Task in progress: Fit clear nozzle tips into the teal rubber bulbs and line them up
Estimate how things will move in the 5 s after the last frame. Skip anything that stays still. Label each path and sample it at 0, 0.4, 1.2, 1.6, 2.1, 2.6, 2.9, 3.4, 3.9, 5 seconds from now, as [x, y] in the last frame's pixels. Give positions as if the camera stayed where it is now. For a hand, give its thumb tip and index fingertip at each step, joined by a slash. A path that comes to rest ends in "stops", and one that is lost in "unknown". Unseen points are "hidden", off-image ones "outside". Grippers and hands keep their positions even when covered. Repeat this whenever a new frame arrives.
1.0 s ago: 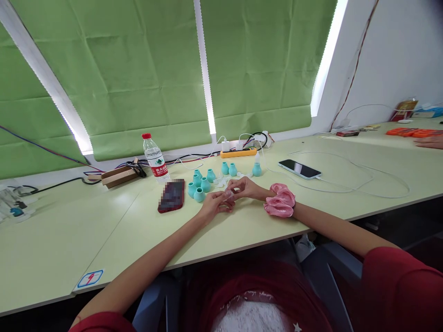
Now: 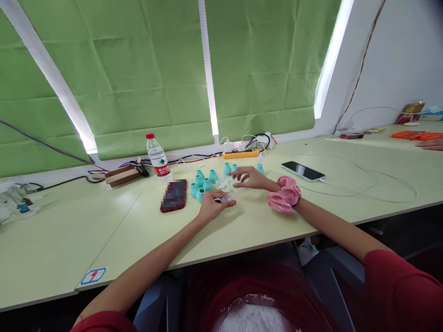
teal rubber bulb: [234, 168] [233, 169] [242, 192] [241, 193] [242, 193] [241, 196] [243, 192] [257, 170] [259, 175] [245, 194]
clear plastic nozzle base: [226, 197] [224, 198] [231, 194] [229, 191] [229, 193] [231, 199] [233, 193] [249, 169] [254, 171] [237, 192]
left hand: [237, 202]/[235, 200] [236, 203]/[232, 193] [237, 202]/[237, 189] [234, 197]/[233, 187] [233, 196]/[233, 192] [234, 203]/[236, 196] [235, 198]/[236, 188] [238, 190]/[240, 185] [251, 189]/[251, 185] [233, 197]/[232, 191]
right hand: [234, 186]/[229, 176] [233, 171]/[237, 170] [238, 198]/[234, 191] [239, 198]/[235, 191] [240, 196]/[237, 192] [239, 205]/[235, 202] [237, 201]/[236, 199] [247, 173]/[252, 176] [253, 172]/[255, 177] [242, 197]/[244, 195]

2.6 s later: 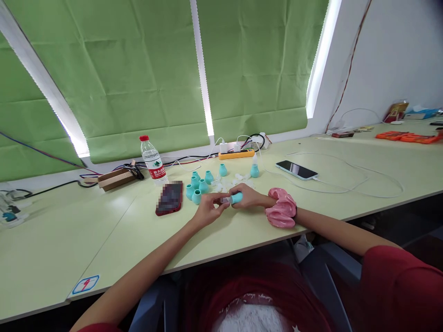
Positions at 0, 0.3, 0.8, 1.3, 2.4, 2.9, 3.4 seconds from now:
teal rubber bulb: [237, 197] [238, 193] [252, 171] [254, 176] [240, 194] [241, 194] [243, 197]
clear plastic nozzle base: [227, 200] [229, 194] [245, 169] [249, 171] [233, 193] [234, 193] [235, 197]
left hand: [230, 204]/[231, 197] [230, 200]/[232, 189] [234, 191]/[236, 186] [247, 189]/[247, 185] [229, 198]/[228, 192] [230, 200]/[229, 192] [232, 203]/[232, 195]
right hand: [235, 206]/[231, 203] [233, 202]/[232, 200] [242, 173]/[247, 177] [248, 172]/[251, 178] [238, 198]/[240, 196] [241, 197]/[241, 194] [240, 203]/[241, 204]

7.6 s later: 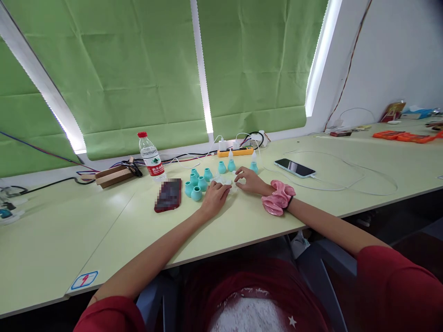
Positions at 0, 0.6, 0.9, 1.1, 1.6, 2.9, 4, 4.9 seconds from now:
left hand: [228, 190]/[231, 187] [231, 199]/[233, 194] [230, 199]/[231, 197] [230, 201]/[230, 201] [232, 201]/[233, 198] [232, 202]/[232, 200] [236, 202]/[230, 202] [232, 197]/[231, 195]
right hand: [237, 184]/[234, 184] [236, 189]/[233, 188] [239, 188]/[234, 189] [239, 189]/[233, 188] [242, 188]/[234, 187] [235, 192]/[234, 192] [232, 193]/[233, 194] [231, 194]/[233, 197]

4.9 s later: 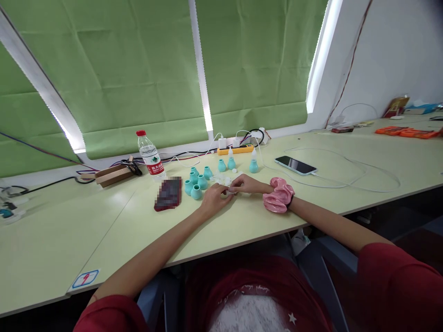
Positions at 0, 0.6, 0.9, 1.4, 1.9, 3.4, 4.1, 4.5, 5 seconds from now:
right hand: [231, 192]/[232, 195] [231, 196]/[234, 197] [232, 194]/[233, 196] [231, 190]/[231, 193] [233, 192]/[227, 188] [233, 195]/[230, 192] stops

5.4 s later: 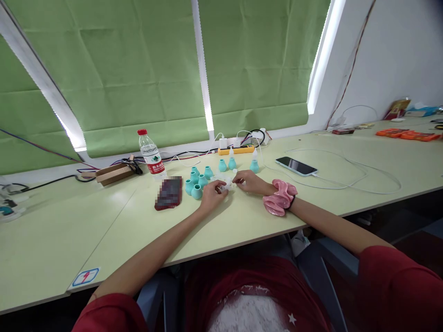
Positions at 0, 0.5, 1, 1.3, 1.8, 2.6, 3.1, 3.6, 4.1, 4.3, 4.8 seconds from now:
teal rubber bulb: [203, 182] [203, 182] [203, 182] [203, 182] [203, 182] [203, 182] [205, 179] [208, 177] [228, 191] [231, 193] [222, 190]
clear plastic nozzle base: [224, 187] [222, 186] [221, 187] [224, 188] [225, 186] [227, 183] [234, 180] [236, 179] [235, 178] [237, 179] [233, 184]
left hand: [225, 192]/[227, 186] [222, 190]/[226, 184] [226, 185]/[229, 181] [229, 190]/[231, 185] [229, 189]/[228, 185] [227, 186]/[229, 176] [205, 180]/[202, 180] [212, 176]/[212, 174] [233, 193]/[230, 182] [237, 196]/[234, 196] [232, 191]/[227, 191]
right hand: [239, 184]/[233, 185] [239, 186]/[234, 186] [240, 182]/[235, 181] [235, 184]/[232, 172] [237, 182]/[235, 179] [230, 189]/[228, 185] [233, 185]/[233, 181] [233, 182]/[232, 179] [237, 179]/[233, 178] [237, 181]/[234, 179] [234, 187]/[231, 185]

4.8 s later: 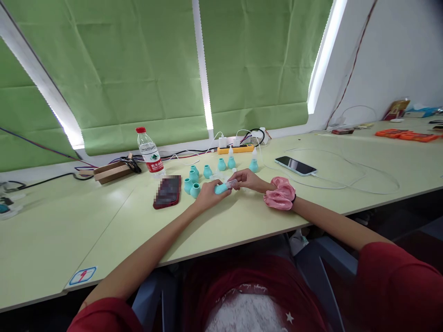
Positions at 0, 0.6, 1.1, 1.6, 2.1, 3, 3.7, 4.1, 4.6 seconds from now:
right hand: [233, 186]/[230, 184] [232, 188]/[242, 194] [230, 183]/[238, 193] [235, 170]/[240, 177] [236, 170]/[237, 165] [231, 172]/[231, 174] [237, 174]/[235, 174] [236, 176]/[234, 175] [234, 174]/[235, 175]

